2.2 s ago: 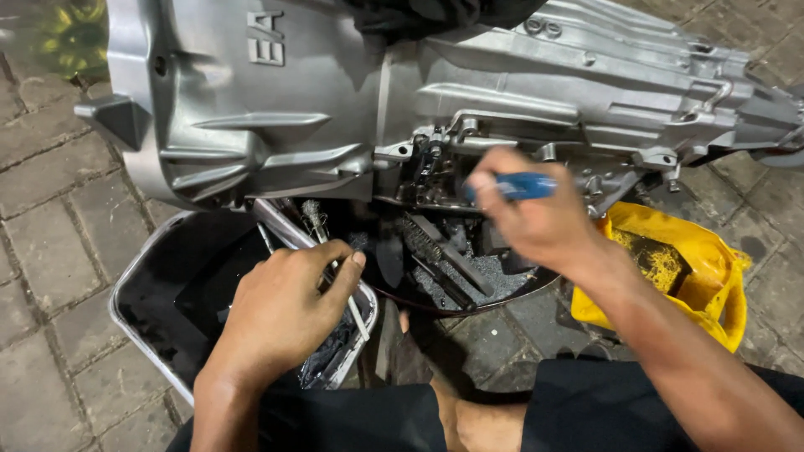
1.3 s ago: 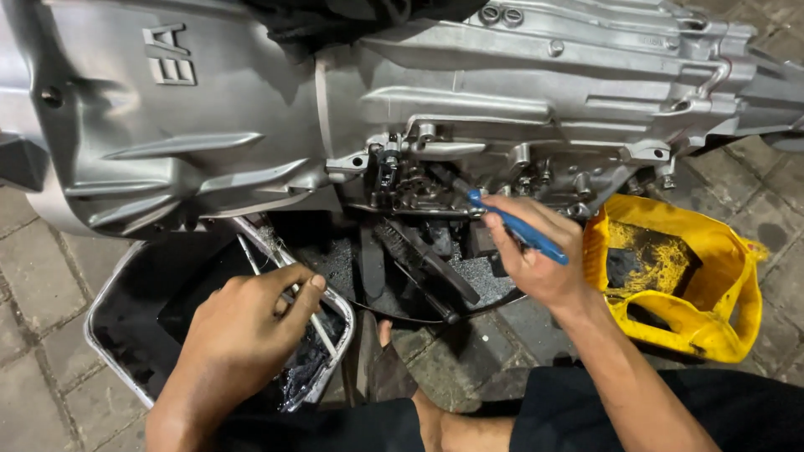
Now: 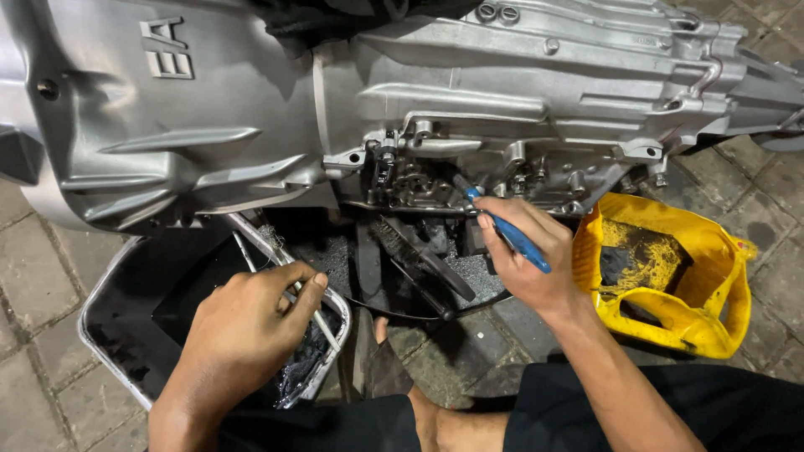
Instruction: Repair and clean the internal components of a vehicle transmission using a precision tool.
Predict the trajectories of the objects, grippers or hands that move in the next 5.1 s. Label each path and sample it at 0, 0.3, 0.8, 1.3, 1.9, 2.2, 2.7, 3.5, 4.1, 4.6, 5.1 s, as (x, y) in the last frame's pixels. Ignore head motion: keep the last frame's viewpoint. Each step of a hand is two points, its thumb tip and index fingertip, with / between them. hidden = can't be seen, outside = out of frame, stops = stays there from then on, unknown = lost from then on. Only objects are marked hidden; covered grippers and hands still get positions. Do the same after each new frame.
blue-handled paintbrush: (492, 216) (483, 219) (498, 215) (492, 217) (474, 222) (503, 224) (507, 223) (471, 244) (444, 251) (446, 250) (449, 257)
right hand: (481, 220)/(477, 207) (468, 222)/(467, 210) (485, 216)/(484, 202) (481, 222)/(478, 209) (462, 234)/(458, 217) (491, 222)/(486, 213) (494, 233)/(497, 214) (452, 248)/(453, 233) (431, 259)/(425, 245) (434, 260)/(430, 245) (435, 263)/(430, 256)

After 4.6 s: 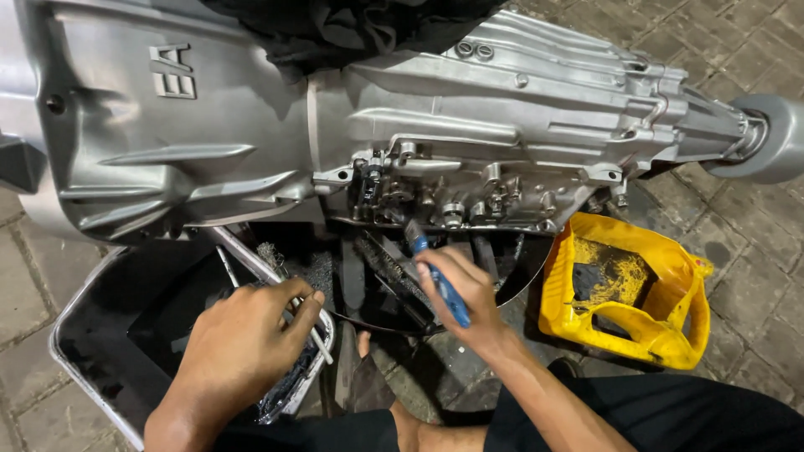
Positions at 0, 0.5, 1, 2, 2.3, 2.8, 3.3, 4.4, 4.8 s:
blue-handled paintbrush: (431, 264) (434, 270) (474, 247) (472, 223) (533, 253) (439, 265) (435, 271) (426, 277) (423, 289)
left hand: (321, 296)/(305, 325) (324, 299)/(307, 327) (326, 301)/(305, 329) (324, 307)/(313, 330) (316, 310)/(304, 332) (317, 313)/(300, 337) (319, 313)/(300, 337) stops
right hand: (419, 272)/(415, 259) (420, 276)/(415, 270) (458, 248)/(453, 247) (458, 232)/(462, 216) (520, 252)/(522, 243) (425, 285)/(426, 272) (417, 286)/(419, 276) (407, 289)/(407, 288) (410, 291)/(409, 296)

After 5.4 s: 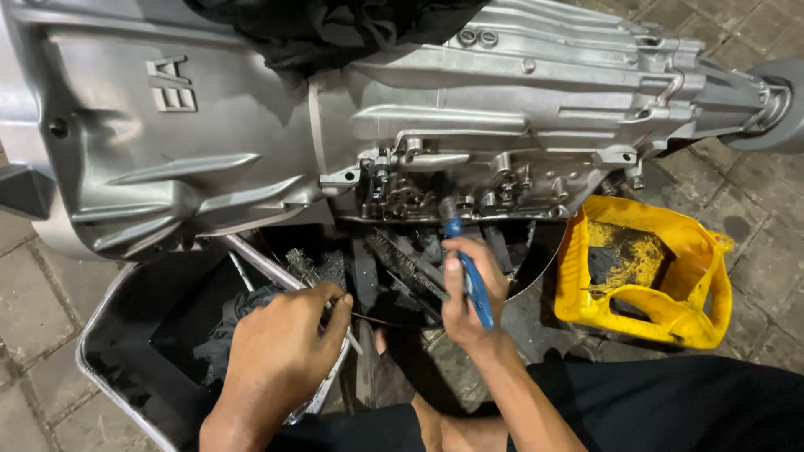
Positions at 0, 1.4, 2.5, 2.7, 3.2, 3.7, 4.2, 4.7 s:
blue-handled paintbrush: (462, 251) (435, 269) (440, 270) (442, 277) (434, 283) (424, 281) (421, 275) (412, 262)
right hand: (452, 260)/(444, 247) (424, 284)/(418, 280) (430, 293)/(426, 293) (433, 295)/(427, 290) (428, 296)/(420, 301) (416, 294)/(410, 298) (415, 287)/(408, 292) (400, 279)/(395, 279)

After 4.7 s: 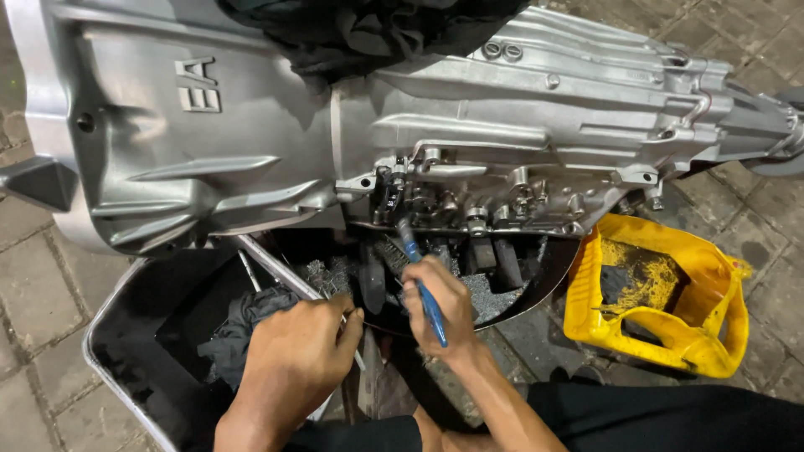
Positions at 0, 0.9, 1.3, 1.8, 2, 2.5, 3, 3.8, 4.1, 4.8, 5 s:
blue-handled paintbrush: (420, 272) (413, 260) (416, 268) (408, 271) (412, 269) (415, 267) (430, 267) (472, 262) (458, 267) (468, 273) (476, 270)
thin metal wire brush: (339, 315) (344, 317) (343, 316) (344, 315) (344, 314) (344, 313) (344, 317) (343, 314) (341, 304) (377, 282) (369, 273)
left hand: (359, 315)/(344, 334) (363, 317)/(348, 333) (361, 315)/(344, 329) (360, 314)/(343, 329) (362, 311)/(343, 326) (360, 315)/(347, 313) (360, 316)/(345, 327) (359, 314)/(348, 337) (369, 306)/(354, 315) (403, 292)/(397, 266) (391, 284)/(388, 266)
right hand: (407, 289)/(402, 288) (400, 272)/(398, 272) (406, 274)/(401, 274) (400, 283)/(397, 288) (405, 290)/(398, 285) (410, 280)/(403, 286) (422, 269)/(423, 262) (489, 260)/(491, 254) (477, 263)/(478, 269) (496, 261)/(489, 262) (510, 259)/(500, 261)

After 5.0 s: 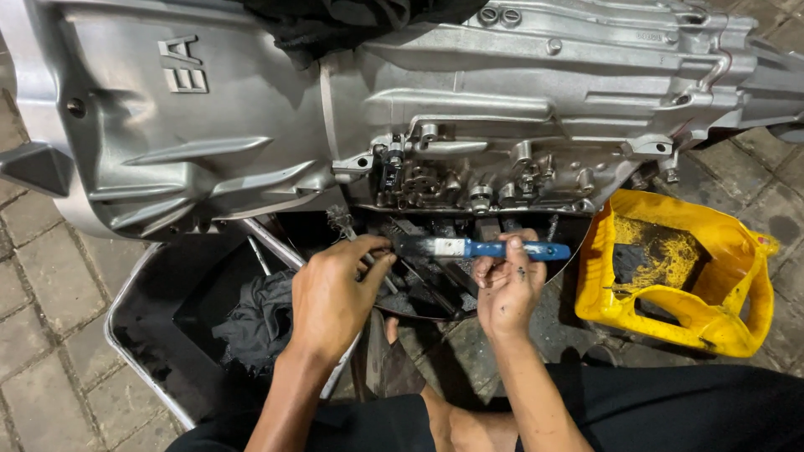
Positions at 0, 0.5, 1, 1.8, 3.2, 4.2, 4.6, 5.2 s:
blue-handled paintbrush: (480, 249) (493, 246) (443, 239) (432, 240) (416, 248) (432, 242) (438, 250) (432, 223)
thin metal wire brush: (369, 254) (375, 261) (374, 287) (381, 286) (369, 284) stops
left hand: (391, 264)/(389, 246) (394, 271)/(392, 250) (395, 289)/(379, 286) (402, 300)/(389, 291) (387, 297)/(376, 295) (389, 297)/(376, 301) stops
right hand: (514, 237)/(504, 239) (520, 236)/(511, 239) (438, 253)/(441, 228) (426, 245)/(421, 227) (402, 253)/(401, 246) (417, 248)/(415, 242) (418, 246)/(421, 250) (415, 225)/(414, 218)

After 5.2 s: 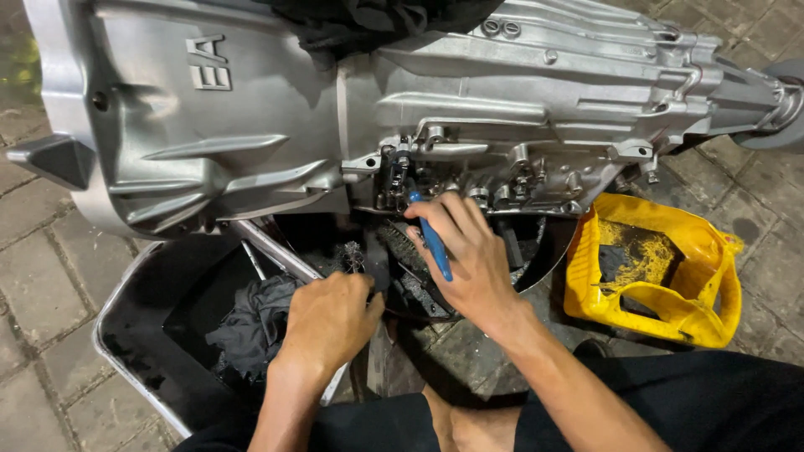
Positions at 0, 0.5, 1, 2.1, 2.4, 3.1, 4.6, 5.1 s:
blue-handled paintbrush: (426, 226) (432, 235) (472, 246) (479, 237) (500, 232) (569, 231) (536, 226) (546, 228)
right hand: (410, 229)/(408, 222) (417, 241)/(418, 226) (459, 257)/(454, 241) (468, 241)/(467, 234) (485, 232)/(485, 223) (565, 236)/(555, 234) (538, 226)/(528, 216) (540, 223)/(531, 211)

